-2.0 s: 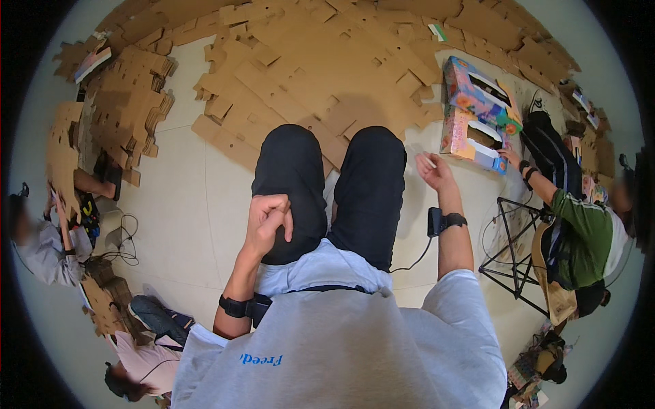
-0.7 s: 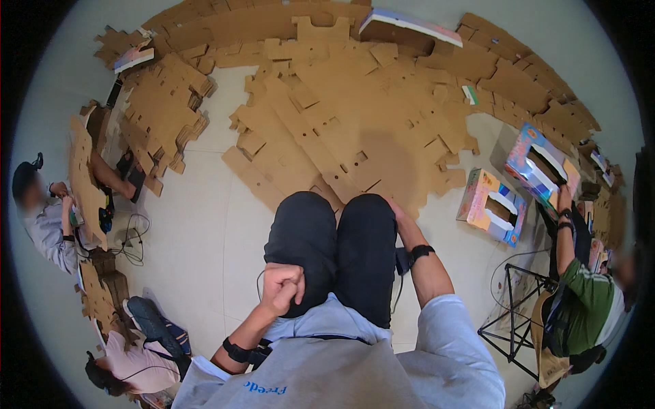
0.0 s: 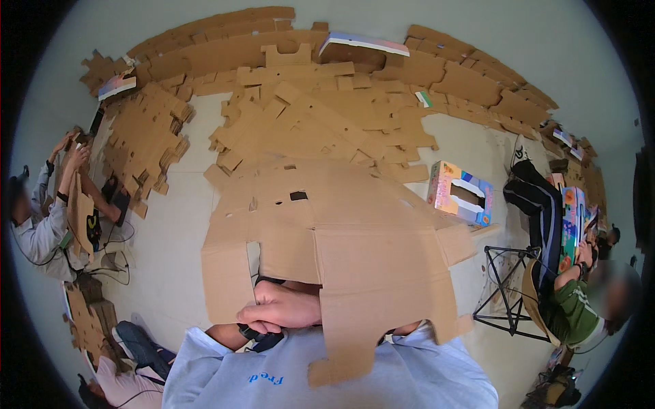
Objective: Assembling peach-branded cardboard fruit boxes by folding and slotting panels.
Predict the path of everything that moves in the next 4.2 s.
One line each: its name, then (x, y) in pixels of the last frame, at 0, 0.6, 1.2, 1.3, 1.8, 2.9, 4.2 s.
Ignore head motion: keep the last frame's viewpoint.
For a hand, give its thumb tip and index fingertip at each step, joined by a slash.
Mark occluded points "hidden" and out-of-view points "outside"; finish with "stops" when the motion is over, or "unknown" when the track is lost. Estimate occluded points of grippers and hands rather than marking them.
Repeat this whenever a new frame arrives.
peach-printed cardboard fruit box: (338, 240) (320, 215) (322, 189) (324, 191) (315, 195) (300, 200) (334, 197)
left hand: (326, 271)/(314, 242) (312, 261)/(326, 238) (261, 273)/(267, 260) (264, 273)/(269, 258) (283, 281)/(287, 255) (218, 263)/(204, 236) (349, 242)/(361, 228)
right hand: (240, 318)/(269, 332) (272, 328)/(283, 344) (418, 267)/(434, 234) (415, 259)/(431, 225) (382, 280)/(384, 273) (355, 256)/(376, 223) (385, 297)/(400, 259)

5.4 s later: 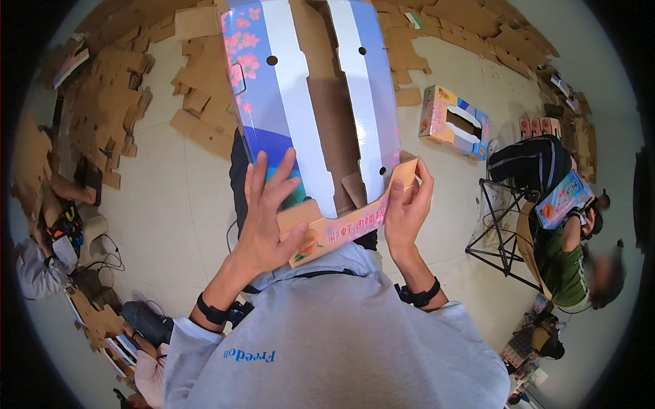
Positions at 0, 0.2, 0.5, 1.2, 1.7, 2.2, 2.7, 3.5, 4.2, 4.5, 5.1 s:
peach-printed cardboard fruit box: (320, 123) (316, 123) (309, 123) (335, 133) (326, 147) (321, 147) (328, 160) (325, 163) (325, 169) (323, 168) (316, 161)
left hand: (301, 221)/(290, 182) (292, 220)/(280, 205) (281, 202)/(263, 176) (265, 221)/(261, 186) (318, 246)/(309, 239) (290, 203)/(307, 181) (296, 65)/(283, 61) (201, 31)/(231, 2) (258, 66)/(274, 59) (277, 100)/(292, 74) (292, 193)/(301, 163)
right hand: (394, 179)/(415, 162) (390, 182)/(415, 164) (378, 176)/(397, 155) (352, 203)/(353, 191) (341, 231)/(354, 226) (354, 133)/(367, 103) (356, 72)/(364, 67) (417, 49)/(406, 36) (393, 75)/(387, 63) (377, 103)/(404, 70) (378, 179)/(405, 142)

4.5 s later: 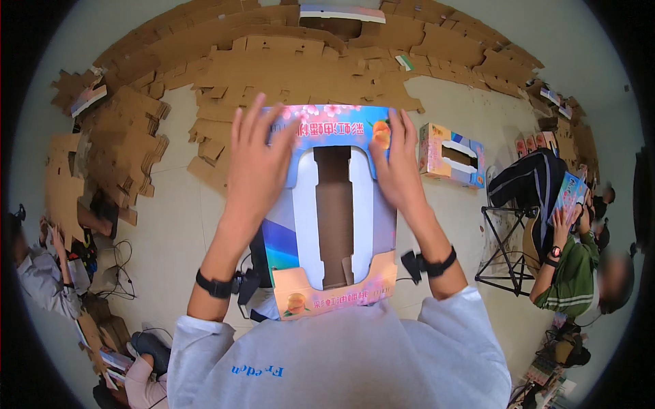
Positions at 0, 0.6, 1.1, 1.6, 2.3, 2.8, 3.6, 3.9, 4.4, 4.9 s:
peach-printed cardboard fruit box: (331, 210) (324, 203) (387, 166) (447, 96) stops
peach-printed cardboard fruit box: (210, 164) (210, 164) (210, 164) (210, 164) (210, 164) (265, 127) (369, 120) (345, 155) (330, 188) (349, 205)
left hand: (288, 148)/(300, 127) (303, 228)/(309, 202) (312, 213)/(310, 181) (247, 206)/(252, 197) (216, 225)/(224, 218) (232, 237)/(239, 232) (280, 251)/(286, 251) (268, 255)/(276, 249) (284, 226)/(238, 196) (308, 264)/(318, 252)
right hand: (372, 147)/(393, 115) (378, 214)/(399, 179) (429, 219)/(429, 201) (435, 211)/(433, 206) (345, 188)/(349, 186) (330, 204)/(341, 204) (346, 183)/(351, 156) (361, 180)/(349, 164) (298, 277)/(288, 250) (405, 244)/(417, 222)

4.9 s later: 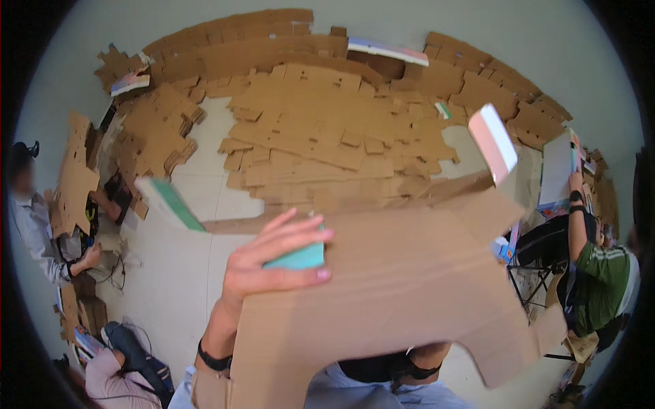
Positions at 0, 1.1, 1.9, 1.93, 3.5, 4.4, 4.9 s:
peach-printed cardboard fruit box: (368, 245) (339, 234) (348, 243) (352, 239) (338, 219) (362, 220) (375, 210)
left hand: (316, 289)/(331, 274) (279, 369)/(294, 353) (292, 371)/(312, 365) (297, 373)/(316, 366) (280, 394)/(269, 355) (279, 392)/(157, 281) (276, 376)/(197, 286)
right hand: (434, 282)/(449, 257) (523, 335)/(507, 324) (500, 346)/(525, 309) (496, 354)/(514, 320) (391, 319)/(440, 250) (447, 306)/(497, 237) (494, 349)/(494, 279)

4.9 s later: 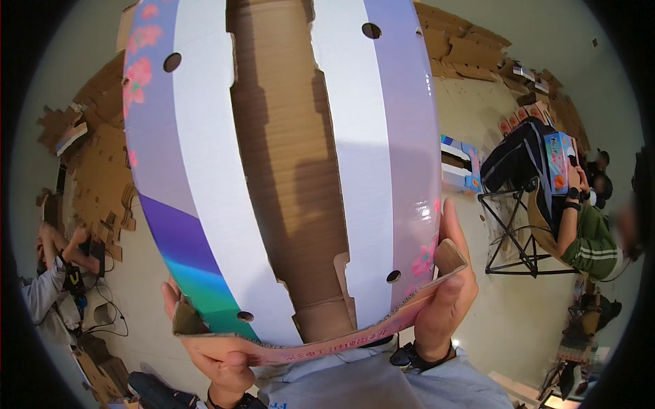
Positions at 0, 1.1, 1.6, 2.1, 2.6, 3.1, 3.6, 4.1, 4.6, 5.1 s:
peach-printed cardboard fruit box: (292, 164) (279, 171) (269, 187) (299, 214) (312, 264) (305, 278) (301, 284) (318, 272) (315, 267) (317, 326)
left hand: (241, 354)/(162, 289) (275, 328)/(265, 305) (267, 323)/(261, 322) (289, 367)/(295, 366) (315, 382)/(323, 376) (263, 253)/(217, 179) (193, 235)/(190, 222) (154, 161)/(174, 128) (177, 133)/(195, 116) (104, 264)/(143, 185)
right hand: (461, 280)/(449, 204) (426, 282)/(428, 227) unknown

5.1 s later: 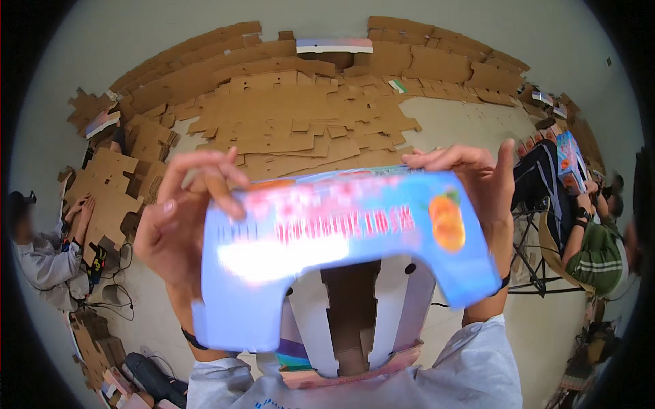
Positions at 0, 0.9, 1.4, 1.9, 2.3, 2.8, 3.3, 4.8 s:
peach-printed cardboard fruit box: (348, 271) (347, 280) (349, 271) (336, 265) (339, 265) (348, 266) (437, 262) (387, 136)
left hand: (172, 203)/(219, 151) (238, 233)/(263, 204) (255, 233)/(281, 201) (323, 315)/(355, 294) (319, 346)/(314, 316) (266, 340)/(233, 310) (305, 287)/(312, 285) (286, 323)/(281, 321)
right hand: (480, 159)/(427, 150) (454, 198)/(448, 168) (446, 198)/(442, 172) (362, 299)/(419, 239) (368, 324)/(421, 268) (422, 309)/(421, 265) (467, 279)/(440, 268) (321, 156)/(319, 155)

